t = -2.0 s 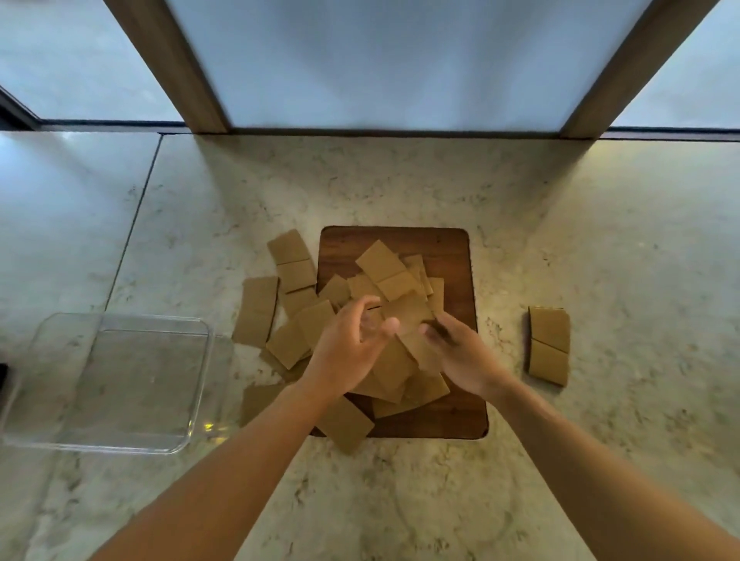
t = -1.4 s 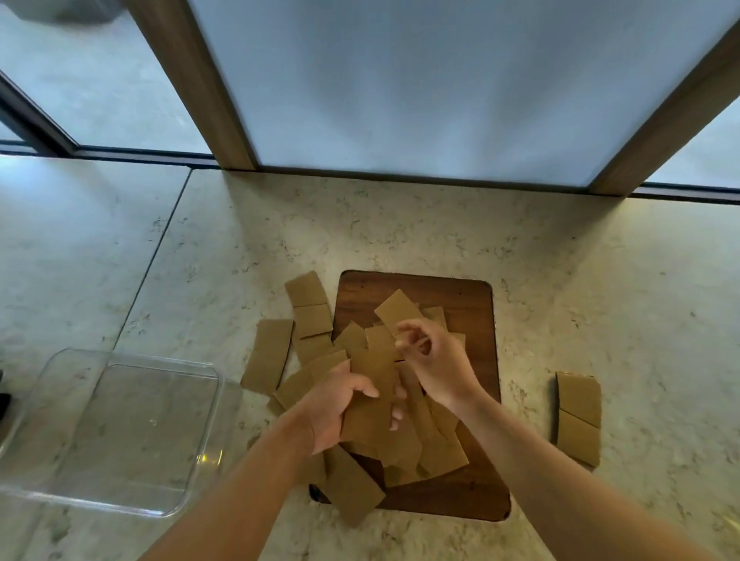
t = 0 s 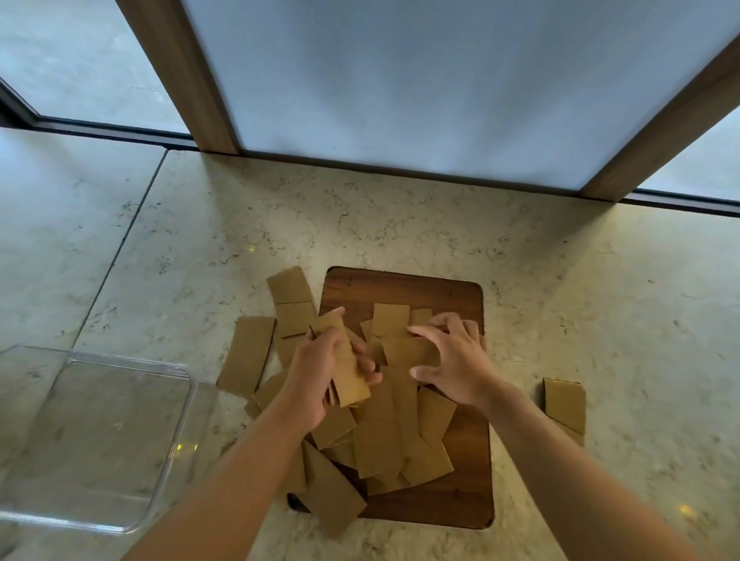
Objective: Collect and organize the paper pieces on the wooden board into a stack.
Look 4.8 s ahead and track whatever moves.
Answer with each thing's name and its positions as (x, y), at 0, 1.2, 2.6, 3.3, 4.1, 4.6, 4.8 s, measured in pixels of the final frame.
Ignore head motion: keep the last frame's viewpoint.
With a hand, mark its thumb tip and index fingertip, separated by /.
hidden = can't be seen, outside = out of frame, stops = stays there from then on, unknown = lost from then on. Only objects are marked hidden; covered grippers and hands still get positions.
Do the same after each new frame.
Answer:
stack of brown paper sleeves: (342, 359) (358, 380) (428, 352) (401, 349) (375, 373) (389, 361) (362, 366)
left hand: (350, 336)/(345, 307) (376, 341)/(379, 337) (463, 338)/(437, 320) (424, 318)/(410, 309) (398, 334)/(387, 326) (419, 334)/(397, 320) (378, 345)/(368, 327)
right hand: (412, 367)/(413, 330) (426, 386)/(423, 331) (482, 353)/(479, 353) (483, 344)/(505, 336) (433, 360)/(486, 333) (417, 336)/(393, 352) (413, 367)/(411, 329)

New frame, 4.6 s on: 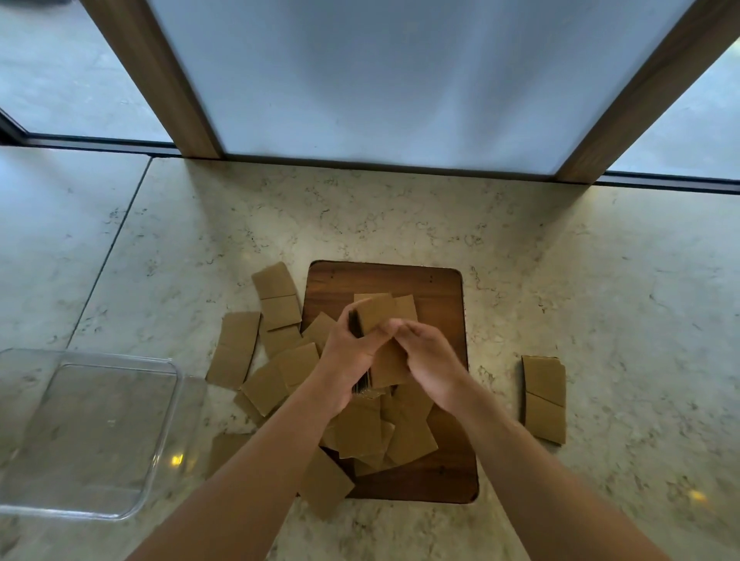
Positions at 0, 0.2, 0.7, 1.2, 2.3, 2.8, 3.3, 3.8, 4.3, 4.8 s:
stack of brown paper sleeves: (370, 345) (345, 352) (342, 348) (302, 355) (326, 343) (324, 346) (301, 411) (275, 513) (232, 474) (240, 463)
left hand: (396, 317)/(377, 306) (358, 330)/(350, 314) (362, 337)/(343, 311) (315, 312)/(308, 310) (339, 331)/(323, 307) (355, 316)/(337, 309) (317, 383)/(310, 377) (308, 439)/(339, 445) (246, 485)/(274, 448) (242, 432)/(274, 435)
right hand: (396, 320)/(373, 337) (396, 352)/(393, 316) (369, 337)/(357, 361) (386, 305)/(398, 304) (385, 308)/(381, 291) (366, 314)/(350, 336) (348, 419)/(380, 399) (321, 490)/(307, 470) (283, 410)/(312, 382) (297, 432)/(275, 428)

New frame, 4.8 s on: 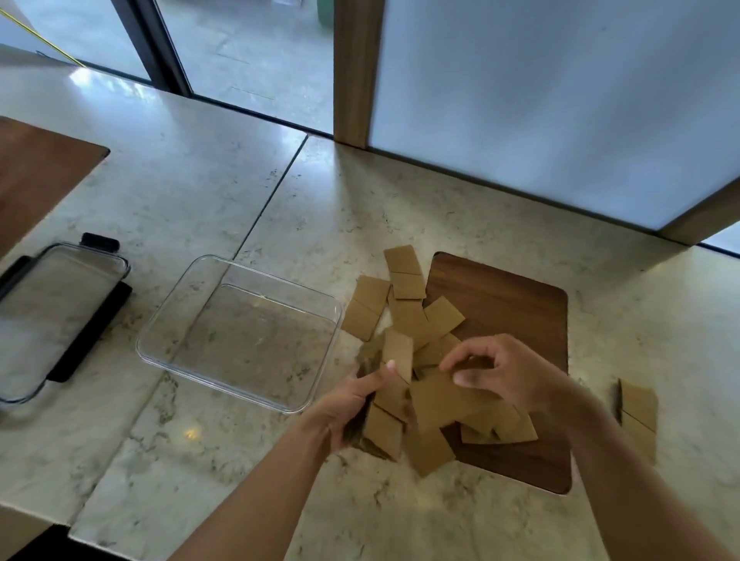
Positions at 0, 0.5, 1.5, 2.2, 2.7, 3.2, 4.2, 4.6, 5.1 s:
stack of brown paper sleeves: (385, 396) (394, 397) (401, 349) (384, 346) (372, 375) (398, 362) (425, 345) (396, 357) (389, 352)
brown paper sleeve: (365, 308) (365, 308) (365, 308) (365, 308) (372, 284) (422, 345) hidden hidden hidden
brown paper sleeve: (405, 273) (405, 273) (405, 273) (394, 325) hidden hidden hidden hidden hidden
left hand: (403, 366)/(408, 383) (413, 369)/(421, 376) (408, 313)/(392, 310) (394, 311)/(385, 312) (378, 337)/(373, 346) (412, 313)/(420, 329) (440, 309)/(422, 315) (404, 339)/(393, 337) (398, 325)/(388, 329)
right hand: (450, 378)/(437, 368) (393, 366)/(392, 333) (471, 274)/(456, 292) (398, 295)/(390, 314) (380, 276)/(395, 261) (416, 308)/(404, 304) (465, 314)/(461, 310) (460, 316)/(457, 315) (476, 298)/(486, 291)

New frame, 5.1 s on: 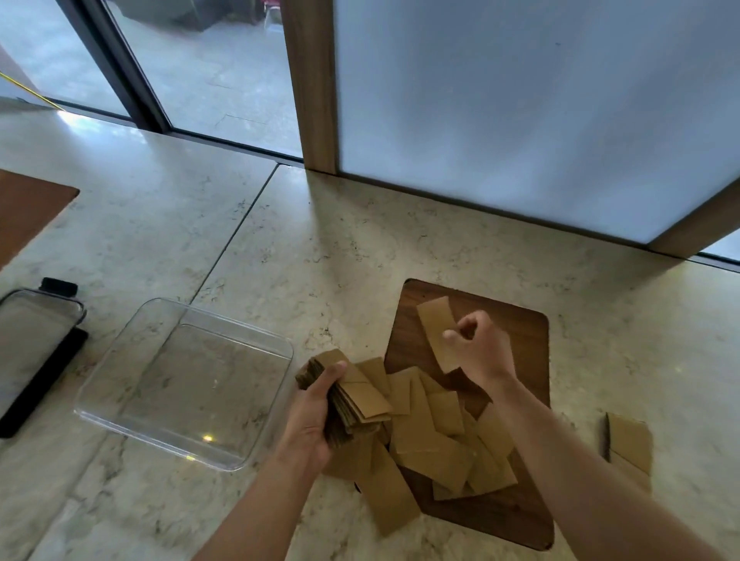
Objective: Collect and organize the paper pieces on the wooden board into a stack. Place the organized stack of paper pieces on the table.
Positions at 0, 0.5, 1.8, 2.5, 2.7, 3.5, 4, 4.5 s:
stack of brown paper sleeves: (347, 396) (378, 417) (479, 326) (462, 327) (464, 325) (668, 469) (651, 451) (659, 462)
left hand: (353, 367)/(349, 369) (403, 375)/(414, 383) (455, 299)/(459, 294) (454, 304)/(456, 293) (453, 300)/(455, 290) (655, 424)/(617, 397) (675, 435)/(622, 398) (675, 425)/(616, 384)
right hand: (446, 329)/(456, 322) (409, 405)/(386, 353) (515, 303)/(510, 302) (461, 347)/(463, 306) (465, 341)/(470, 309) (692, 464)/(673, 455) (670, 443)/(650, 445) (721, 463)/(700, 468)

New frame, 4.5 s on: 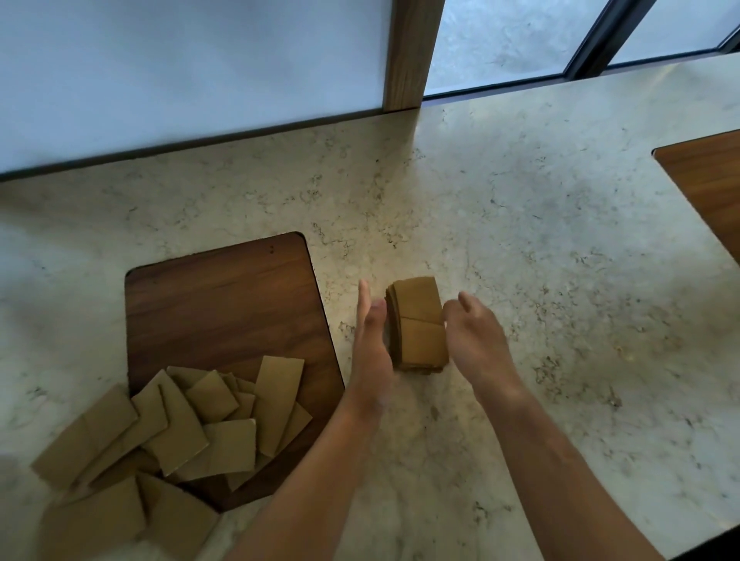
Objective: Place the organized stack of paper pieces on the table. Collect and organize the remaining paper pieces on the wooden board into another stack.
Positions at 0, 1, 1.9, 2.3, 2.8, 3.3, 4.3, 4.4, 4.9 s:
stack of brown paper sleeves: hidden hidden (52, 549) (35, 518) (58, 506) (55, 538) outside outside outside
left hand: (384, 295)/(362, 273) (150, 483)/(164, 477) (43, 504)/(58, 491) (53, 498)/(69, 488) (53, 480)/(57, 467) (20, 482)/(42, 474) outside/(72, 555) outside outside
right hand: (451, 300)/(443, 313) (261, 428)/(284, 348) (81, 431)/(95, 390) (92, 413)/(123, 400) (66, 461)/(75, 475) (159, 396)/(173, 388) (63, 511)/(87, 504) (72, 542)/(89, 485) outside

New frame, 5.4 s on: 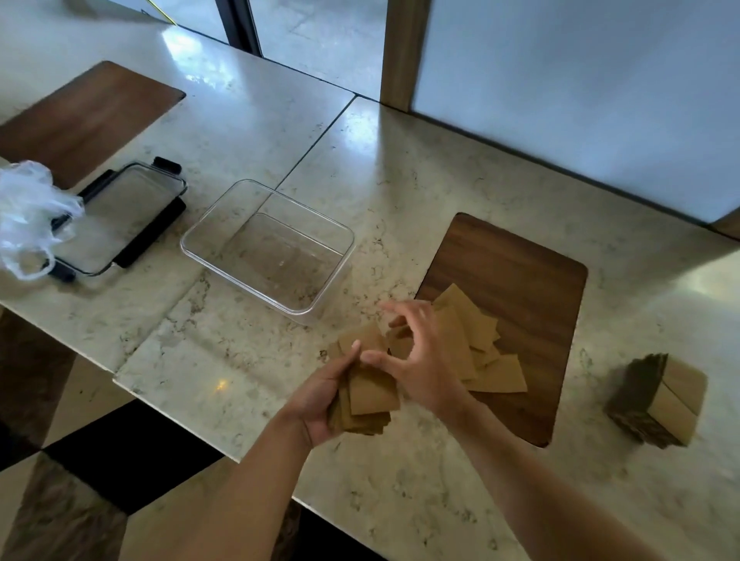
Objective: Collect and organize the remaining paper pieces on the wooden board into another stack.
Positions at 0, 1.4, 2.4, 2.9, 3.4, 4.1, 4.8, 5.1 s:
stack of brown paper sleeves: (364, 384) (395, 345) (420, 340) (412, 338) (414, 321) (427, 322) (482, 366) (505, 342)
left hand: (365, 345)/(391, 367) (427, 313)/(410, 313) (433, 339)/(433, 305) (425, 334)/(418, 316) (451, 298)/(423, 289) (448, 310)/(434, 284) (502, 373)/(495, 346) (525, 347)/(510, 302)
right hand: (357, 359)/(376, 307) (442, 317)/(432, 330) (488, 335)/(517, 345) (474, 318)/(466, 306) (465, 306)/(457, 308) (455, 312)/(434, 313) (509, 324)/(512, 307) (511, 353)/(502, 339)

